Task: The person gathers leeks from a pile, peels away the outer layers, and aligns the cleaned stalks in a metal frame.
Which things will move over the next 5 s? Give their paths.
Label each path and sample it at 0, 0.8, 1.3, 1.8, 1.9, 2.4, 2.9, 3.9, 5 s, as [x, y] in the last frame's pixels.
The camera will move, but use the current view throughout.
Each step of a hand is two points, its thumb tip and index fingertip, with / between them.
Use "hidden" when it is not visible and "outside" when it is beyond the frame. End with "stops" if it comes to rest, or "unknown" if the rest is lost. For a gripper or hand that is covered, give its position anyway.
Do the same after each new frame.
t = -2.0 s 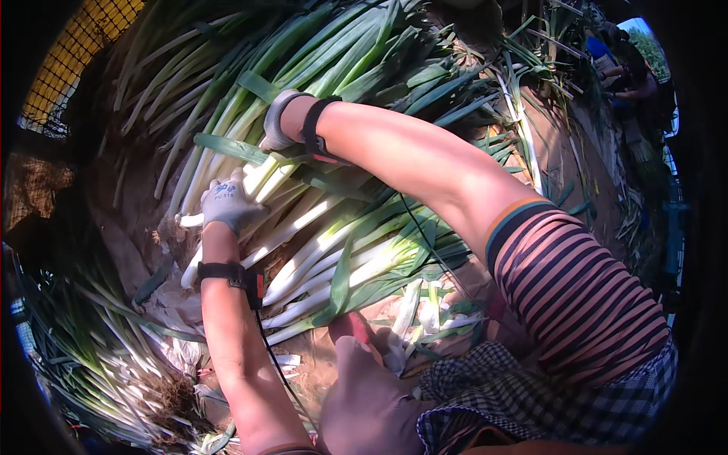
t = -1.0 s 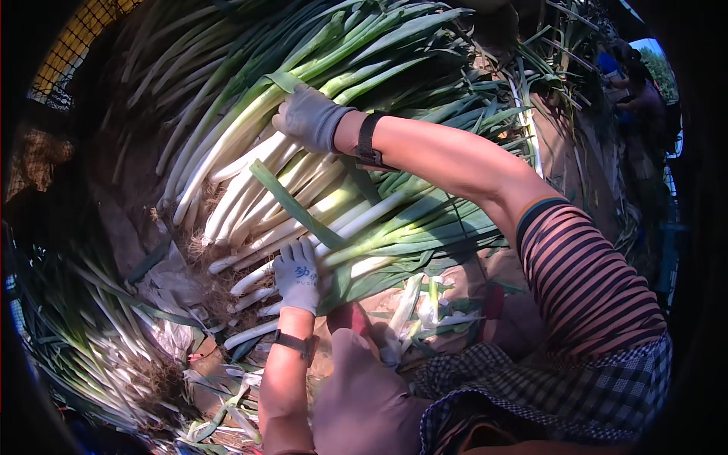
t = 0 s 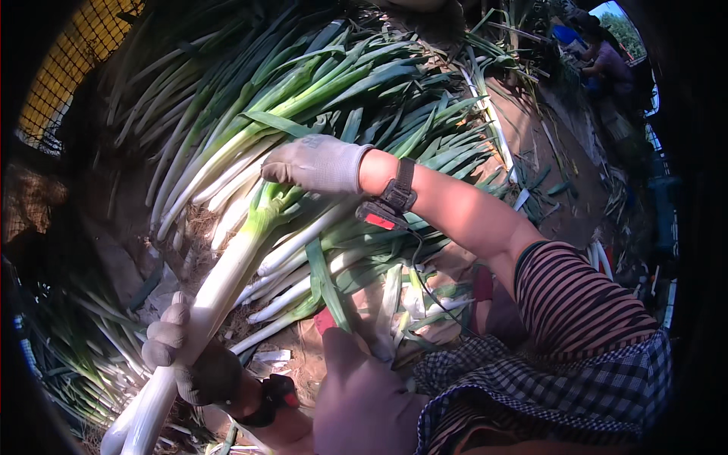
bunch of long leeks: [245, 248] hidden hidden hidden hidden [622, 316] [608, 344] [571, 328] [589, 309]
right hand: [275, 177]/[268, 168] outside/[563, 437] [561, 446]/[566, 441] unknown

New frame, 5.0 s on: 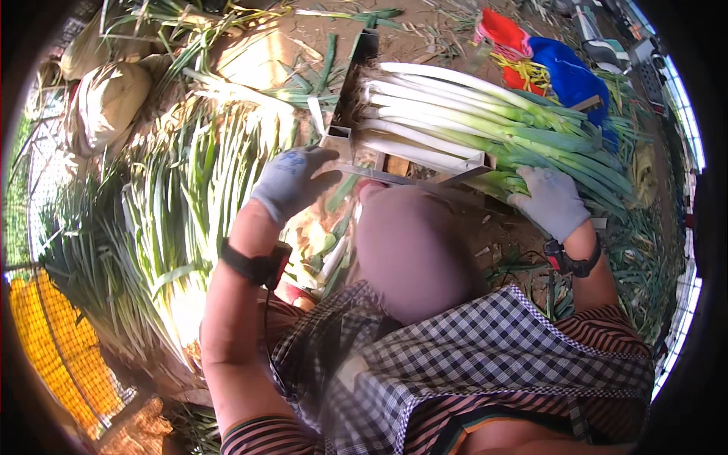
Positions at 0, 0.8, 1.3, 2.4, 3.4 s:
thick leek with green leaves: hidden [249, 311] [249, 311] [227, 338] [113, 449]
left hand: [335, 178]/[332, 153] [239, 365]/[237, 363] [246, 332]/[233, 334] [213, 378]/[217, 375] unknown
right hand: [518, 201]/[527, 178] [213, 266]/[208, 236] [219, 316]/[212, 308] [182, 304]/[179, 301] unknown

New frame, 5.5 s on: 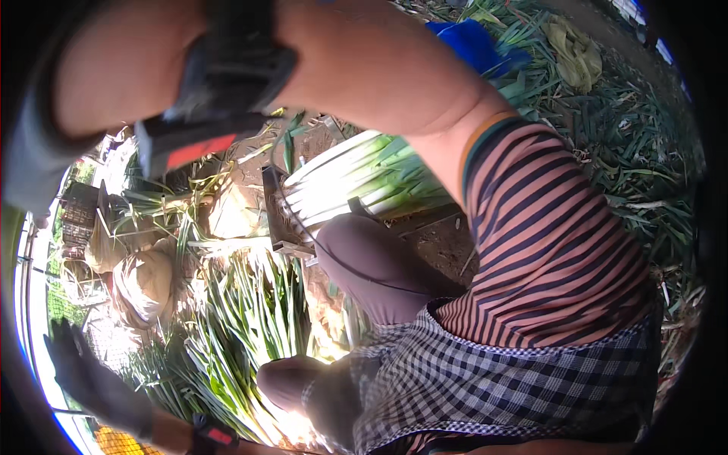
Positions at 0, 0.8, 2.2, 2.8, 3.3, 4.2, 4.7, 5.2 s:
thick leek with green leaves: hidden [392, 187] [366, 158] stops
leek with green leaves: hidden [382, 176] [380, 148] [386, 151] [380, 150] [375, 160] [378, 155] [366, 167]
right hand: [62, 188]/[53, 167] [454, 157]/[443, 149] [401, 138]/[393, 121] [420, 132]/[410, 116] [415, 123]/[407, 118] [384, 147]/[395, 138] [386, 146]/[398, 134] [378, 155]/[386, 149]

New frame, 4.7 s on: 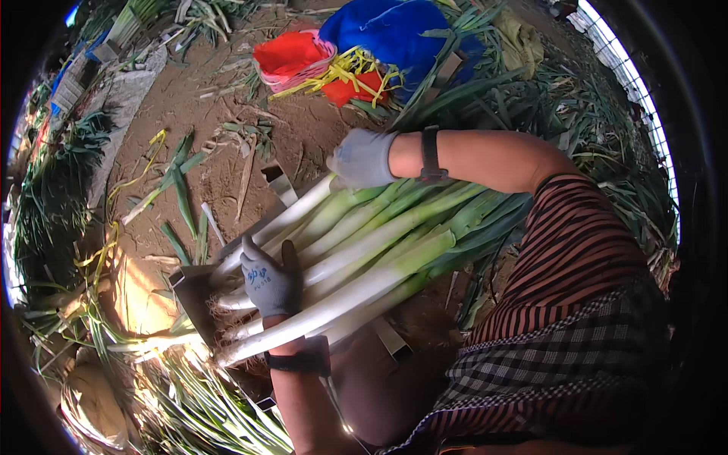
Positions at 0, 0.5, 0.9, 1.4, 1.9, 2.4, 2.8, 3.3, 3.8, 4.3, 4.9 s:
thick leek with green leaves: [387, 274] [387, 274] [387, 274] [361, 289] [319, 194] [300, 210] [294, 212] stops
leek with green leaves: [313, 198] [298, 212] [299, 211] [299, 217] hidden hidden hidden hidden hidden hidden hidden
left hand: [285, 251]/[247, 246] [290, 250]/[268, 257] [288, 253]/[274, 252] [293, 256]/[269, 253] [293, 243]/[267, 248] [290, 248]/[270, 260] [281, 250]/[271, 254] [282, 268]/[281, 273] [291, 273]/[277, 287] [291, 281]/[282, 287] [295, 288]/[287, 291]
right hand: [333, 193]/[343, 171] [321, 204]/[323, 188] [329, 217]/[323, 196] [425, 257]/[411, 231] [377, 168]/[362, 150] [339, 199]/[339, 171] [344, 221]/[344, 210] [319, 239]/[315, 234] [310, 238]/[305, 234] [315, 246]/[312, 241] [331, 223]/[327, 217]

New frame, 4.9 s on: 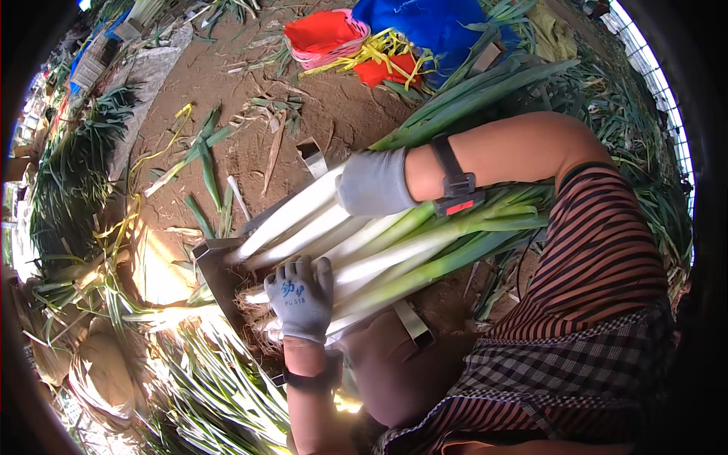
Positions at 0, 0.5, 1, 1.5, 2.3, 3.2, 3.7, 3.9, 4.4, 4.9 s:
slender leek with green leaves: [398, 251] [398, 251] [385, 249] [354, 198] stops
long white-stalked leek: hidden hidden [392, 284] [392, 284] [393, 272] [421, 268] [409, 276] [405, 283] [383, 285] [384, 296]
left hand: [321, 262]/[313, 264] [324, 263]/[302, 241] [333, 276]/[308, 248] [313, 259]/[295, 249] [315, 328]/[310, 317] [341, 302]/[324, 298] [344, 307]/[329, 301] [344, 308]/[329, 305] [339, 309]/[329, 305] [334, 290]/[326, 279]
right hand: [364, 200]/[361, 194] [359, 200]/[352, 196] [425, 242]/[417, 222] [397, 187]/[367, 174] [442, 266]/[427, 240] [497, 225]/[481, 211] [460, 237]/[440, 224] [446, 249]/[427, 240] [426, 239]/[413, 232] [424, 254]/[419, 244]

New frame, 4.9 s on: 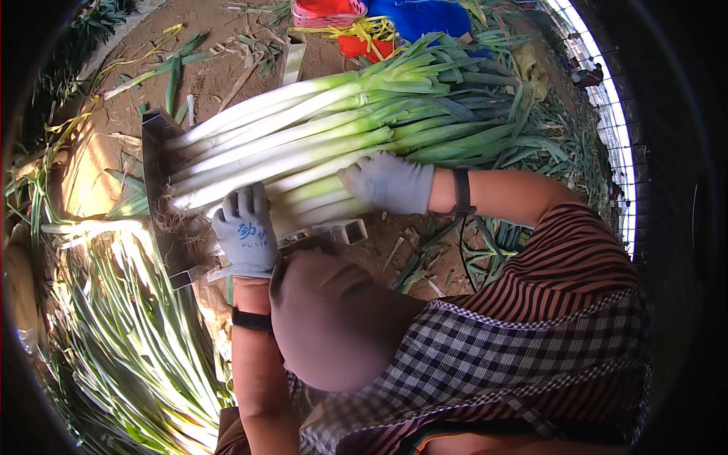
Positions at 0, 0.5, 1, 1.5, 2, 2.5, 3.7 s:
left hand: [262, 205]/[257, 186] [232, 219]/[228, 203] [268, 210]/[252, 195] [252, 219]/[242, 200] [253, 200]/[246, 186] [252, 201]/[244, 191] [243, 173]/[217, 149]
right hand: [360, 187]/[357, 177] [352, 174]/[360, 164] [320, 168]/[326, 159] [312, 179]/[319, 172] [305, 170]/[313, 165] [316, 139]/[326, 135] [380, 110]/[379, 93]

